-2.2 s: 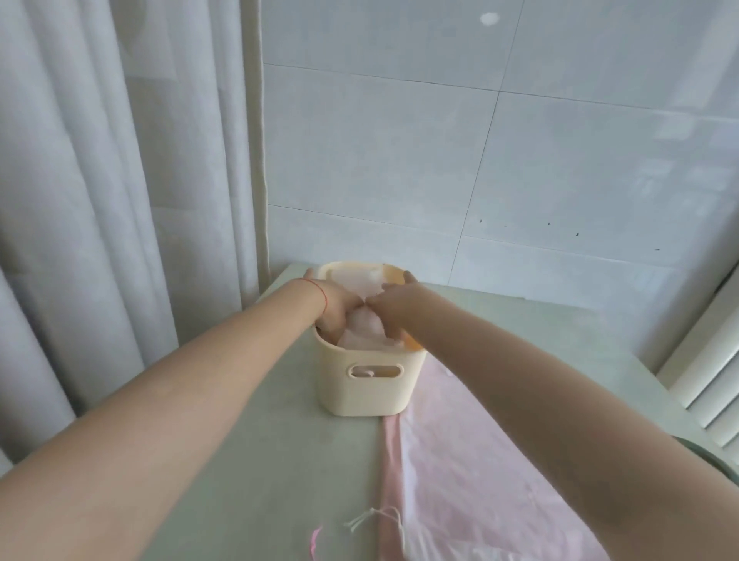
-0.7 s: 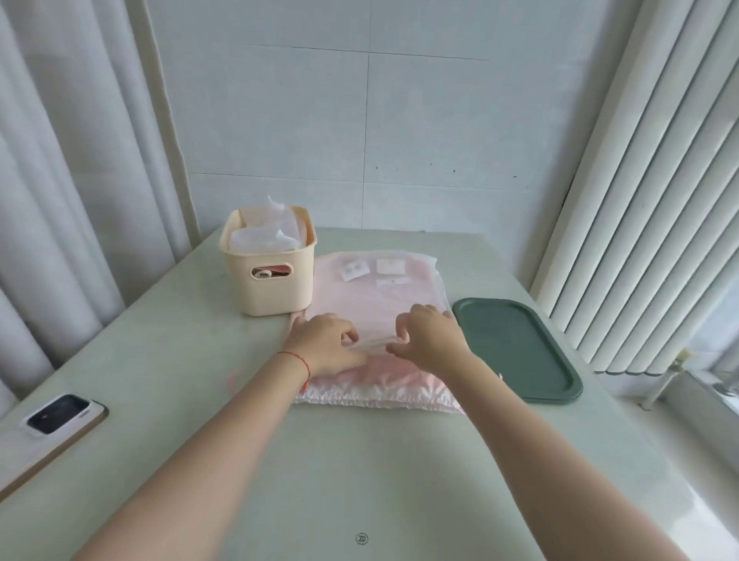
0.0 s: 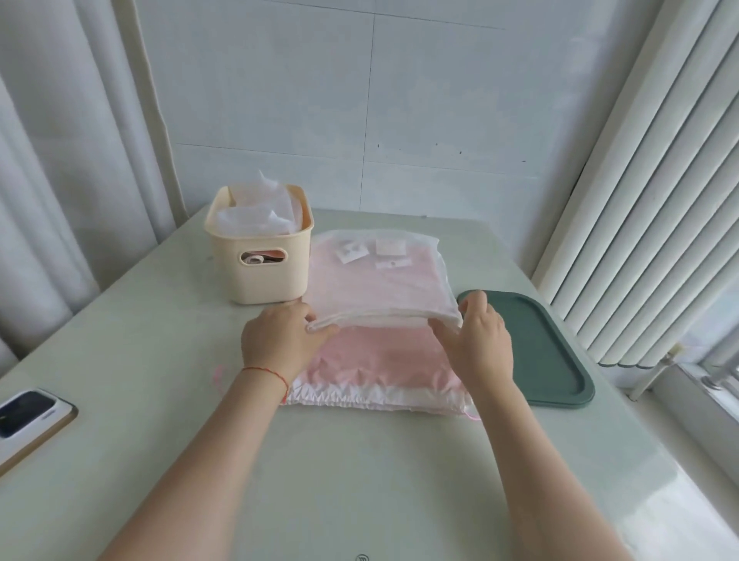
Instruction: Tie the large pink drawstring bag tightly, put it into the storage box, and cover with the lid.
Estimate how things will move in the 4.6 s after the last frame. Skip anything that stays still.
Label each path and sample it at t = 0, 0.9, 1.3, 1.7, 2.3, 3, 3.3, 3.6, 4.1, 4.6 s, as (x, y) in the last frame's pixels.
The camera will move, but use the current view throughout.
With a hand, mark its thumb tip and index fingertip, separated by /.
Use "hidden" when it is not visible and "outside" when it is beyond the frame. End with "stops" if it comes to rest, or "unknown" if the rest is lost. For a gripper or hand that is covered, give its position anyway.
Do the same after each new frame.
translucent white drawstring bag with small packets: (379, 278) (378, 280) (380, 280) (380, 286) (385, 293) (380, 285) (383, 287) (385, 286) (387, 295) (397, 291)
left hand: (336, 322)/(312, 326) (307, 298)/(295, 317) (281, 300)/(278, 309) (311, 291)/(304, 301) (330, 304)/(334, 320) (330, 323)/(299, 335) (280, 315)/(277, 330) (325, 289)/(291, 298) (382, 251)/(383, 223) (370, 265)/(361, 281)
right hand: (437, 318)/(465, 314) (472, 308)/(472, 316) (506, 318)/(487, 311) (490, 313)/(488, 325) (483, 296)/(503, 320) (433, 323)/(466, 338) (486, 312)/(494, 329) (445, 297)/(483, 315) (418, 247)/(419, 236) (406, 316)/(427, 318)

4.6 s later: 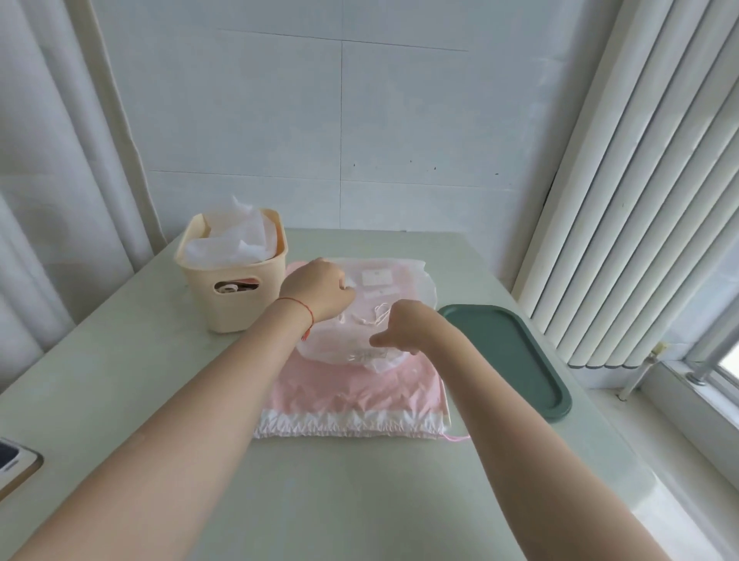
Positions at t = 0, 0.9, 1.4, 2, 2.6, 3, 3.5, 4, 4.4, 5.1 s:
translucent white drawstring bag with small packets: (372, 312) (349, 295) (361, 301) (359, 298) (353, 295) (354, 299) (359, 303) (361, 299) (365, 295) (363, 290)
left hand: (343, 289)/(334, 306) (368, 325)/(367, 344) (353, 296)/(362, 315) (355, 297)/(360, 313) (357, 314)/(360, 306) (341, 289)/(350, 283) (349, 287)/(343, 290) (344, 298)/(348, 309) (346, 307)/(346, 317) (331, 304)/(334, 310)
right hand: (381, 339)/(401, 340) (366, 275)/(370, 288) (400, 279)/(412, 302) (366, 310)/(362, 306) (360, 296)/(361, 308) (362, 299)/(357, 288) (353, 297)/(354, 284) (408, 292)/(392, 286) (434, 239)/(412, 248) (378, 306)/(382, 307)

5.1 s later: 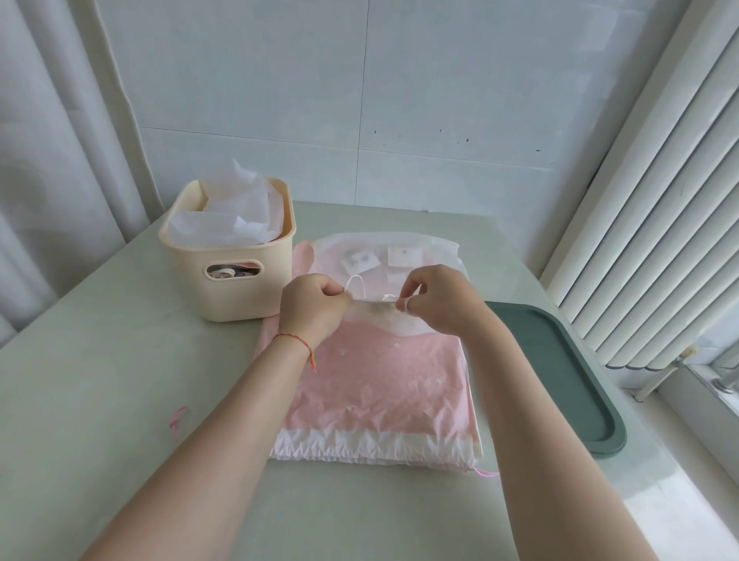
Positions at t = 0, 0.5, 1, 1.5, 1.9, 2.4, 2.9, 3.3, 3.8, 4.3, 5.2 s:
translucent white drawstring bag with small packets: (383, 282) (388, 285) (386, 281) (390, 279) (383, 279) (375, 286) (379, 289) (384, 289) (384, 290) (385, 291) (403, 318)
left hand: (345, 295)/(349, 303) (373, 229)/(390, 271) (385, 306)/(349, 328) (371, 297)/(374, 315) (386, 295)/(398, 299) (391, 316)/(386, 326) (362, 290)/(371, 304) (364, 289)/(369, 295) (377, 286)/(359, 290) (371, 298)/(373, 305) (384, 293)/(377, 288)
right hand: (401, 302)/(405, 303) (411, 300)/(411, 301) (414, 302)/(407, 305) (412, 302)/(404, 305) (397, 310)/(389, 313) (394, 261)/(385, 271) (371, 300)/(372, 297) (405, 296)/(409, 298) (375, 305)/(379, 291) (381, 290)/(374, 285) (385, 294)/(391, 302)

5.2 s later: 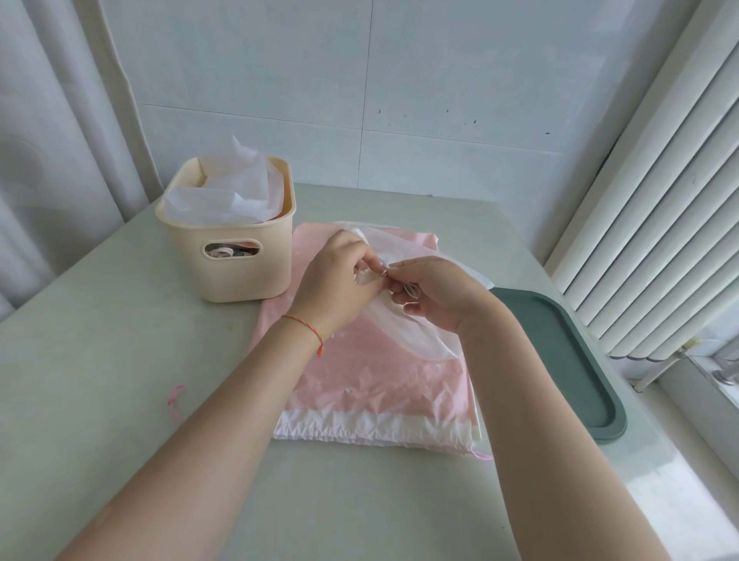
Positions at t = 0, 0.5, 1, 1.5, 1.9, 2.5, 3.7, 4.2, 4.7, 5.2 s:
translucent white drawstring bag with small packets: (404, 301) (402, 303) (397, 288) (393, 303) (435, 328) (438, 365) (399, 309) (399, 313) (425, 252) (128, 160)
left hand: (386, 275)/(379, 270) (369, 265)/(364, 281) (365, 267)/(354, 291) (355, 261)/(364, 257) (367, 288)/(371, 294) (393, 329)/(396, 314) (372, 288)/(371, 277) (379, 292)/(365, 281) (303, 208)/(310, 174) (187, 142)/(195, 130)
right hand: (386, 276)/(392, 284) (382, 276)/(380, 280) (416, 274)/(408, 280) (406, 278)/(393, 280) (406, 269)/(410, 283) (412, 324)/(431, 314) (392, 294)/(386, 281) (389, 292)/(398, 284) (431, 219)/(439, 208) (256, 156)/(238, 149)

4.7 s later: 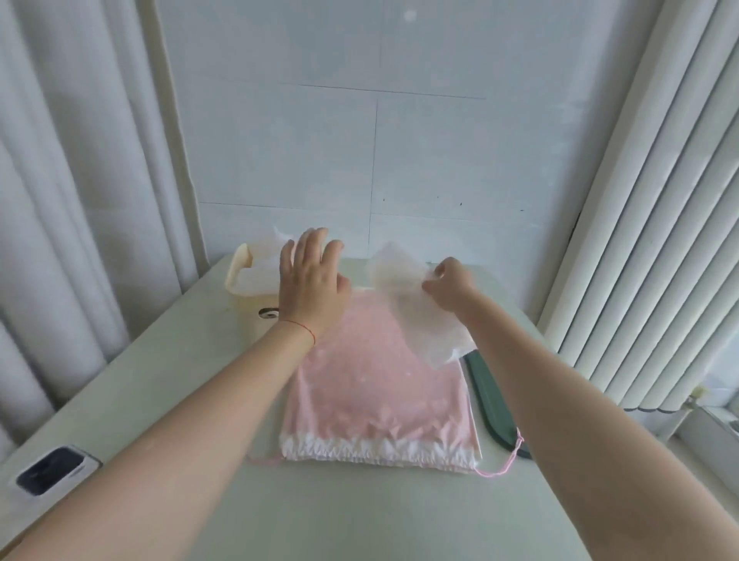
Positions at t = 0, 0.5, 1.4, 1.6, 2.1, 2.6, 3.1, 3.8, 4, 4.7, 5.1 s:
translucent white drawstring bag with small packets: (418, 305) (246, 261) (255, 272) (255, 265) (240, 302) stops
large pink drawstring bag: (379, 382) (379, 382) (379, 382) (379, 382) (379, 382) (382, 343) (377, 343) (391, 325) (376, 321) (371, 316) (377, 315)
cream plastic storage box: (256, 303) (256, 303) (256, 303) (256, 303) (256, 303) (256, 303) (274, 306) (250, 302) stops
left hand: (331, 279)/(335, 255) (248, 236)/(251, 227) (248, 288)/(265, 285) (247, 288)/(265, 276) (342, 276)/(359, 287) (353, 376)/(352, 364) (329, 347)/(327, 332) (357, 393)/(363, 368) (355, 390)/(349, 359) (302, 372)/(289, 391) (307, 357)/(300, 372)
right hand: (426, 282)/(432, 274) (294, 243)/(280, 238) (273, 291)/(280, 285) (292, 276)/(283, 266) (345, 393)/(350, 370) (381, 402)/(397, 376) (388, 387)/(370, 363) (443, 381)/(429, 371) (451, 392)/(431, 374) (462, 363)/(457, 367) (477, 360)/(480, 376)

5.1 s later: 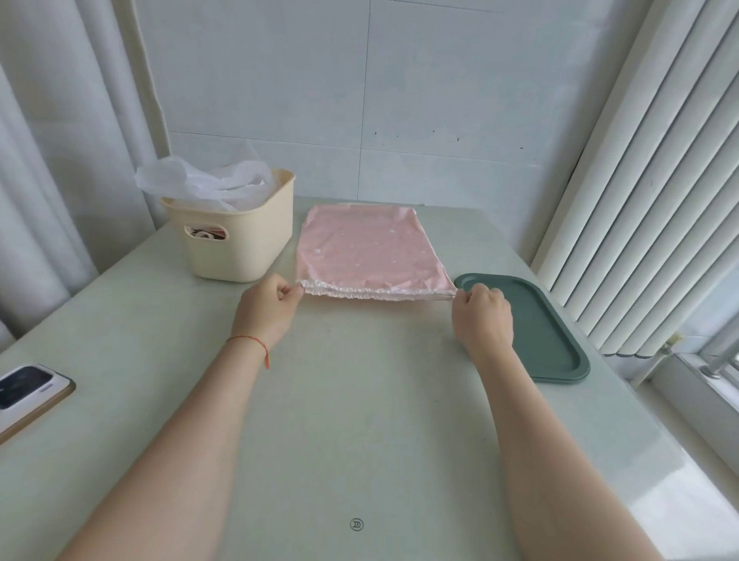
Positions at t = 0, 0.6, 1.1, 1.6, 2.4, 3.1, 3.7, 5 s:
large pink drawstring bag: (368, 252) (371, 254) (365, 266) (363, 266) (365, 257) (368, 257) (375, 268) (357, 254)
left hand: (295, 286)/(287, 300) (315, 270)/(319, 281) (299, 280)/(304, 300) (326, 301)/(298, 327) (294, 293)/(281, 301) (346, 269)/(321, 269) (371, 231)/(372, 216) (385, 281)/(387, 298)
right hand: (471, 290)/(473, 307) (417, 290)/(425, 312) (423, 299)/(422, 319) (433, 302)/(445, 320) (435, 293)/(448, 313) (393, 252)/(408, 272) (402, 237)/(398, 236) (376, 232)/(377, 245)

